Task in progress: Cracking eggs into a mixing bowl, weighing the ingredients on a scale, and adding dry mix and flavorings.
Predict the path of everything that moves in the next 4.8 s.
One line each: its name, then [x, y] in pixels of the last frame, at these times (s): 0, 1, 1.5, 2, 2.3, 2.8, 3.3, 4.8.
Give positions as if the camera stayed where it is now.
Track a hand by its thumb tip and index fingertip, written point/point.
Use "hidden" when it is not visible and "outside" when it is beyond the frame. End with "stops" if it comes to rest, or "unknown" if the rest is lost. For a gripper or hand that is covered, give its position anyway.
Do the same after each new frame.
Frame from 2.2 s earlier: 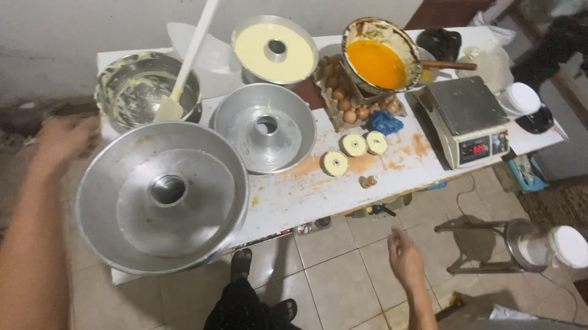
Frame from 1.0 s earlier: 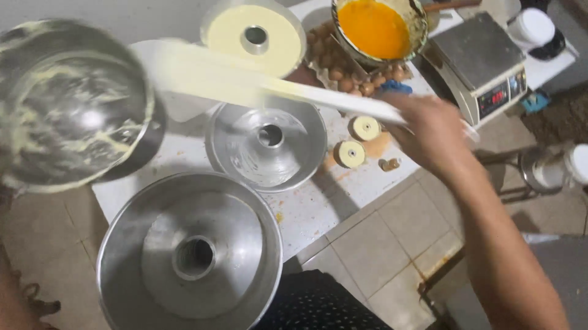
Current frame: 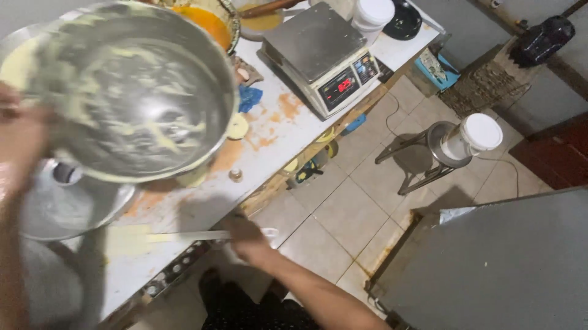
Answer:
steel mixing bowl: [133, 92] outside stops
enamel bowl of orange liquid: [202, 23] [202, 23] [202, 23] [202, 23] [202, 23] [202, 23] [202, 23] [211, 76]
left hand: [75, 113]/[55, 112] [302, 3]/[300, 9] [304, 89]/[308, 103] [344, 259]/[349, 266] [337, 265]/[340, 269] [318, 231]/[322, 238] [218, 116]/[219, 115] [153, 109]/[140, 102]
right hand: [222, 239]/[216, 233] [426, 186]/[417, 186] [386, 64]/[374, 73] [374, 59]/[358, 70] [376, 62]/[359, 72] [334, 121]/[321, 131] [243, 9]/[244, 18] [269, 56]/[269, 51]

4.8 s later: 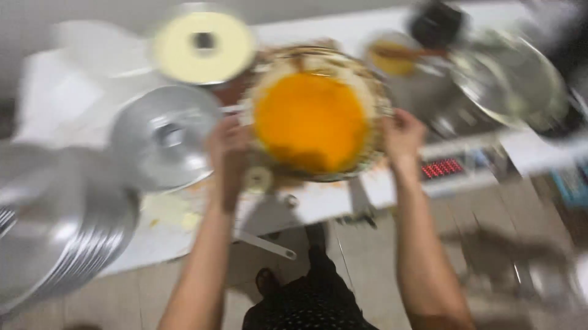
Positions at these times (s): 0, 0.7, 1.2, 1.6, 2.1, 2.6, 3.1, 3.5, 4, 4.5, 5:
enamel bowl of orange liquid: [314, 114] [424, 280] outside outside hidden hidden hidden hidden hidden hidden hidden
square metal baking pan: hidden [301, 74] [301, 74] [301, 74] [301, 74] [301, 74] [301, 74] [301, 74] [299, 69] [149, 124] [142, 123]
left hand: [248, 131]/[241, 118] [367, 250]/[356, 248] [544, 322]/[541, 312] outside outside outside [328, 217]/[328, 208] [240, 191]/[240, 181] [209, 205]/[209, 198] [219, 217]/[219, 206] [226, 227]/[231, 235]
right hand: [381, 116]/[384, 109] outside outside outside unknown

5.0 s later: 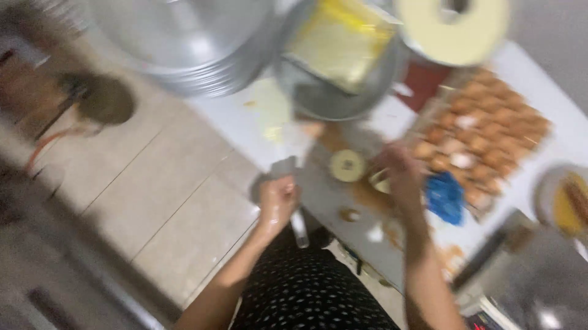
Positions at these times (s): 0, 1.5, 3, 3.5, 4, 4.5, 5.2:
brown egg: hidden [389, 134] outside outside outside outside outside
left hand: [295, 187]/[291, 198] [383, 139]/[403, 117] outside outside outside outside outside
right hand: [397, 149]/[381, 152] [422, 138]/[438, 137] outside outside outside outside outside

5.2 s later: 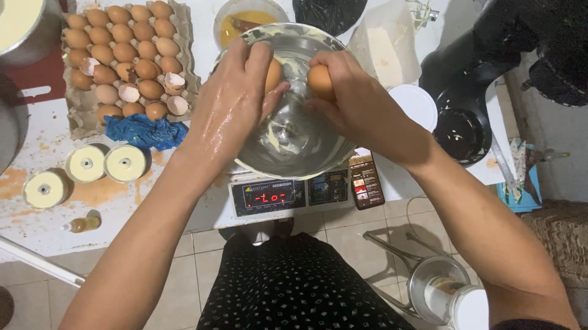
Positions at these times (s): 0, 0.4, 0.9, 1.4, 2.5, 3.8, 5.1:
brown egg: [271, 74] [269, 71] [263, 66] [270, 49] [75, 107] hidden [84, 117]
brown egg: [321, 80] [321, 78] [319, 47] [339, 39] [137, 82] [125, 91] [125, 91]
pale egg: [107, 94] [107, 94] [107, 94] [107, 94] hidden [38, 106] [217, 80]
brown egg: [151, 89] [151, 89] [151, 89] [151, 89] hidden [130, 85] [372, 93]
left hand: [283, 83]/[263, 67] [290, 83]/[275, 50] [287, 80]/[278, 47] [303, 49]/[261, 13] [87, 110]/[70, 92] [21, 94]/[50, 90] [223, 92]/[221, 61]
right hand: [307, 105]/[311, 71] [301, 97]/[315, 71] [300, 56]/[309, 30] [314, 39]/[336, 17] [119, 89]/[133, 69] [117, 92]/[132, 73] [353, 99]/[366, 62]

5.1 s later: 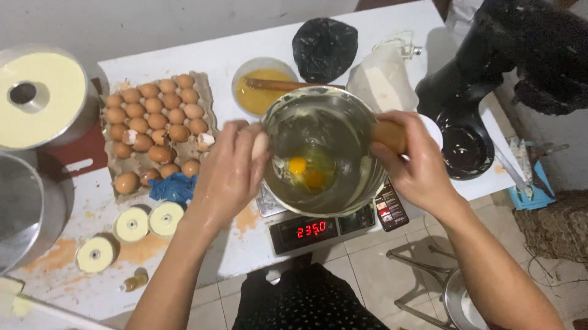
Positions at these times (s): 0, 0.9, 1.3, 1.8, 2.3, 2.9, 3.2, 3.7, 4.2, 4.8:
pale egg: [260, 145] [308, 128] [304, 125] [308, 117] [313, 119] [311, 111] [319, 116] [318, 144] [125, 165] hidden
brown egg: [389, 137] [341, 126] [336, 118] [344, 102] [360, 89] [376, 96] [376, 91] [366, 114] [182, 149] [182, 148]
left hand: [266, 153]/[261, 128] [315, 133]/[301, 117] [317, 135]/[303, 114] [324, 125]/[309, 99] [332, 117]/[311, 97] [330, 109]/[311, 85] [342, 120]/[317, 91] [313, 150]/[298, 118] [126, 166]/[118, 154] [161, 123]/[156, 112]
right hand: [374, 144]/[381, 114] [331, 140]/[339, 116] [326, 133]/[333, 113] [334, 115]/[338, 92] [354, 104]/[348, 106] [363, 108]/[374, 79] [363, 107]/[370, 76] [349, 127]/[355, 106] [153, 160]/[163, 142] [180, 109]/[183, 98]

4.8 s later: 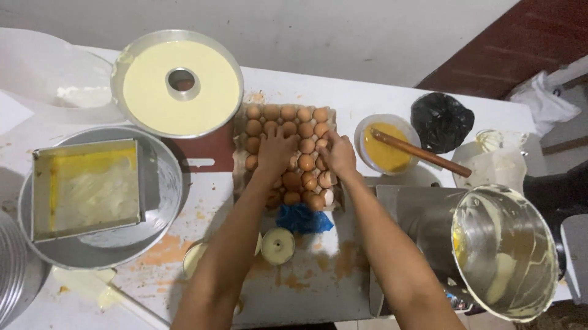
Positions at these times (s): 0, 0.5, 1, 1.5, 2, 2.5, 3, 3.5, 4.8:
brown egg: [289, 144] [297, 153] [308, 167] [477, 260] [498, 260] [502, 260] [506, 249] [510, 240] [574, 249]
brown egg: [322, 145] [326, 146] [340, 309] outside [584, 285] [573, 265] [544, 258] [541, 253] [586, 240]
left hand: [293, 152]/[292, 140] [296, 154]/[295, 139] [312, 169]/[304, 159] [480, 275]/[479, 244] [490, 265]/[501, 245] [499, 262]/[506, 250] [486, 240]/[486, 227] [499, 249]/[505, 237] [568, 249]/outside
right hand: [321, 148]/[324, 137] [320, 147]/[333, 141] [343, 329]/[324, 295] [587, 309]/outside [574, 292]/[586, 272] [558, 279]/[572, 249] [534, 272]/[538, 243] [530, 269]/[537, 235] [582, 246]/[587, 221]

